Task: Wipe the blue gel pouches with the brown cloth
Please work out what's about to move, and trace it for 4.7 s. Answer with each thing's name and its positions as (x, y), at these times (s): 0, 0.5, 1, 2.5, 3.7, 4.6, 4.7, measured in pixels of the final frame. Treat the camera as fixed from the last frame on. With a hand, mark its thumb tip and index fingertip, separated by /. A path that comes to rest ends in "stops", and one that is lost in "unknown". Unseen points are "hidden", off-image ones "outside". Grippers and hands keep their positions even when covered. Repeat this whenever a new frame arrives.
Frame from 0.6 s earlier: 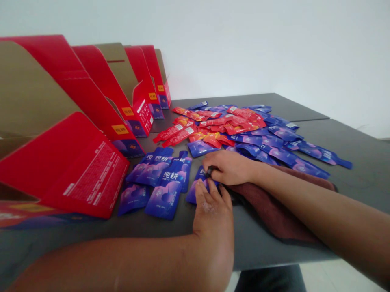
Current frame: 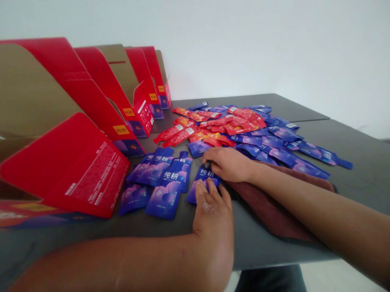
right hand: (214, 165)/(204, 166) (212, 168)/(198, 163) (211, 165)/(199, 158) (201, 174)/(195, 164) (203, 163)/(201, 153) (201, 175)/(195, 164) (200, 175)/(194, 165)

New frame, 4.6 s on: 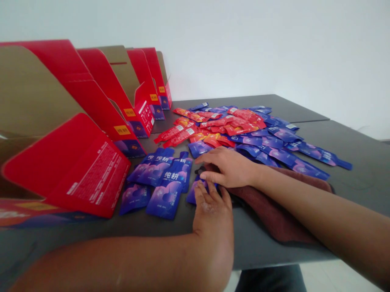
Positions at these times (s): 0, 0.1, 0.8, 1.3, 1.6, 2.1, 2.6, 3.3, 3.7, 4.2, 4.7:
right hand: (201, 175)/(195, 165) (200, 176)/(194, 165) (201, 177)/(192, 163) (203, 171)/(195, 159) (202, 173)/(194, 162) (202, 178)/(193, 167) (204, 163)/(201, 153) (204, 162)/(201, 153) (200, 177)/(193, 166) (201, 176)/(194, 164) (204, 161)/(202, 152)

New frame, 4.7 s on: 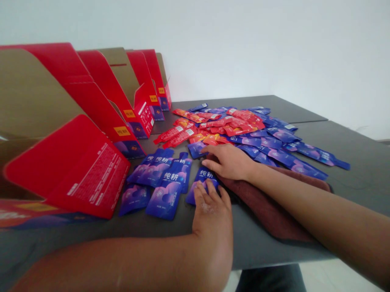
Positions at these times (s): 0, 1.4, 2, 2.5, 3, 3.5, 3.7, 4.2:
right hand: (204, 162)/(201, 152) (202, 172)/(196, 160) (202, 168)/(198, 158) (203, 163)/(200, 155) (202, 170)/(196, 161) (201, 180)/(192, 169) (202, 171)/(196, 162) (203, 171)/(197, 162)

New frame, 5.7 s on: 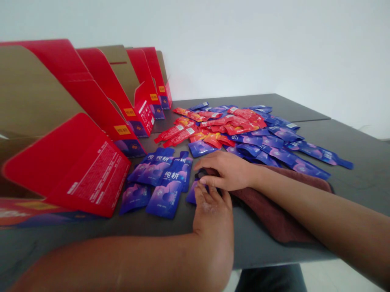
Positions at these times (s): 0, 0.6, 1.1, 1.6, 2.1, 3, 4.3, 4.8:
right hand: (201, 181)/(193, 174) (201, 176)/(195, 169) stops

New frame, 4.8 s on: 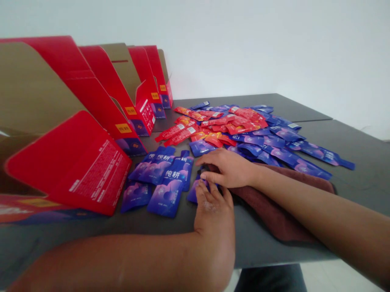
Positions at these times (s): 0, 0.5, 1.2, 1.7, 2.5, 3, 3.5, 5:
right hand: (202, 175)/(195, 167) (203, 175)/(195, 167) (203, 172)/(195, 164) (203, 172)/(195, 164) (203, 172)/(196, 163) (203, 165)/(200, 156) (202, 175)/(195, 166) (204, 162)/(202, 154)

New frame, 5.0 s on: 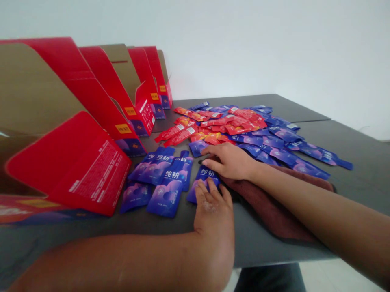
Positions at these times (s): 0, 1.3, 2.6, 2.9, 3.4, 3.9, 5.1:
right hand: (204, 162)/(201, 154) (203, 167)/(199, 159) (202, 173)/(196, 165) (202, 166)/(199, 158) (202, 172)/(196, 165) (204, 162)/(202, 154) (202, 171)/(196, 160)

